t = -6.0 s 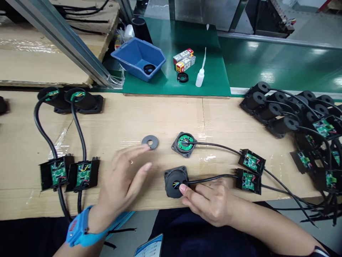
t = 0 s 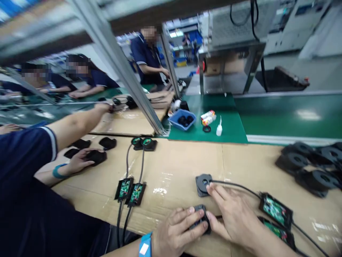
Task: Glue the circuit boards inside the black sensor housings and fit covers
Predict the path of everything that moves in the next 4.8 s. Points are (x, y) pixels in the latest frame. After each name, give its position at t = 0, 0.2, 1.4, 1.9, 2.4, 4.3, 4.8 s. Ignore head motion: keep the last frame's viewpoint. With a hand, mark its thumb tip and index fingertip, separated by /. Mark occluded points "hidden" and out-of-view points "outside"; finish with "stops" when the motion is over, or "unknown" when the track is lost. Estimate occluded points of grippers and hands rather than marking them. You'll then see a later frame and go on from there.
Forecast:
black sensor housing with cable and circuit box: (200, 218) (201, 211) hidden hidden (198, 216) hidden (199, 217)
black sensor housing with cable and circuit box: (204, 185) (204, 185) hidden hidden (205, 182) (209, 179) (207, 183)
left hand: (195, 234)/(206, 225) (197, 228)/(202, 218) unknown

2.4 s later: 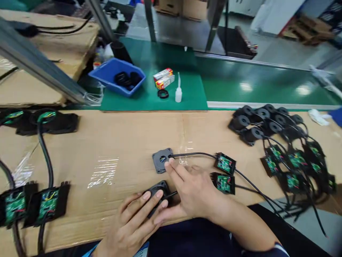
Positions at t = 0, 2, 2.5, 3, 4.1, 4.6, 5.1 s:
black sensor housing with cable and circuit box: (157, 196) hidden (156, 200) (162, 211) (162, 198) (162, 181) (188, 134)
black sensor housing with cable and circuit box: (162, 160) (167, 156) (165, 159) (165, 160) (165, 159) (168, 154) (192, 118)
dark slotted ring cover: (162, 160) (166, 156) (164, 159) (164, 159) (164, 157) (168, 152) (193, 115)
left hand: (161, 217)/(166, 207) (163, 167)/(171, 149) (163, 211)/(149, 197) (158, 210)/(155, 196) (168, 198)/(164, 171) (159, 183)/(162, 157) (188, 144)/(187, 116)

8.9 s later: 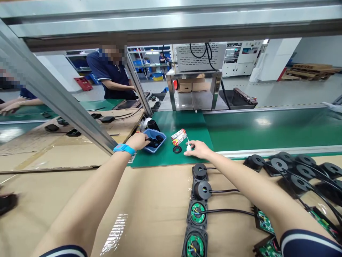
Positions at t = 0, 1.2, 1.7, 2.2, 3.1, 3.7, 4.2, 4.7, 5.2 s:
black sensor housing with cable and circuit box: (194, 245) (194, 245) (194, 245) outside outside outside outside outside outside
dark slotted ring cover: hidden (155, 199) (157, 249) stops
small white glue bottle: (189, 148) outside outside (255, 255) outside outside outside outside outside
left hand: (151, 144)/(149, 140) (159, 211)/(157, 212) (170, 253)/(160, 231) outside outside outside outside outside outside
right hand: (185, 149)/(187, 146) outside outside (255, 245)/(250, 244) outside outside outside outside outside

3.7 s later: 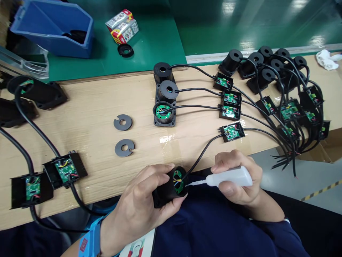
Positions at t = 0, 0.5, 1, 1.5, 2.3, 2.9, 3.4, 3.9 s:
black sensor housing with cable and circuit box: (171, 185) (171, 184) (170, 184) (175, 177) (181, 174) (171, 155) stops
black sensor housing with cable and circuit box: (164, 114) (164, 114) (164, 114) (164, 114) (164, 114) (164, 114) (160, 123) (158, 127)
small white glue bottle: (230, 178) (229, 178) (228, 176) (240, 163) (215, 158) (226, 124) (216, 95) (204, 108)
left hand: (178, 193)/(167, 181) (177, 192)/(168, 179) (179, 192)/(167, 170) (179, 188)/(168, 163) (180, 186)/(172, 164) (166, 157)/(157, 137) (167, 125)/(157, 111) (161, 127)/(157, 113)
right hand: (214, 185)/(212, 173) (216, 188)/(212, 173) (215, 185)/(212, 169) (238, 162)/(220, 155) (205, 166)/(205, 157) (227, 113)/(215, 123) (218, 86)/(207, 100) (193, 109)/(195, 109)

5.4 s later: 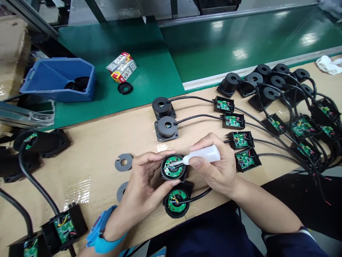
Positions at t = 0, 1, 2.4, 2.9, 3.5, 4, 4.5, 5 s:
black sensor housing with cable and circuit box: (174, 168) (172, 160) stops
dark slotted ring cover: (122, 192) (122, 192) (165, 206) (152, 218) (175, 201) stops
small white glue bottle: (203, 155) (214, 115) (153, 77) stops
left hand: (175, 179)/(161, 161) (120, 192)/(116, 169) (179, 212)/(163, 221) (155, 232)/(155, 226) (185, 228)/(187, 191) (173, 227)/(189, 197) (177, 198)/(185, 179) (183, 192)/(184, 188)
right hand: (187, 159)/(191, 155) (211, 110)/(203, 101) (199, 195)/(198, 190) (198, 196)/(203, 195) (198, 197)/(202, 195) (191, 240)/(196, 224) (177, 239)/(184, 221) (184, 224)/(188, 213)

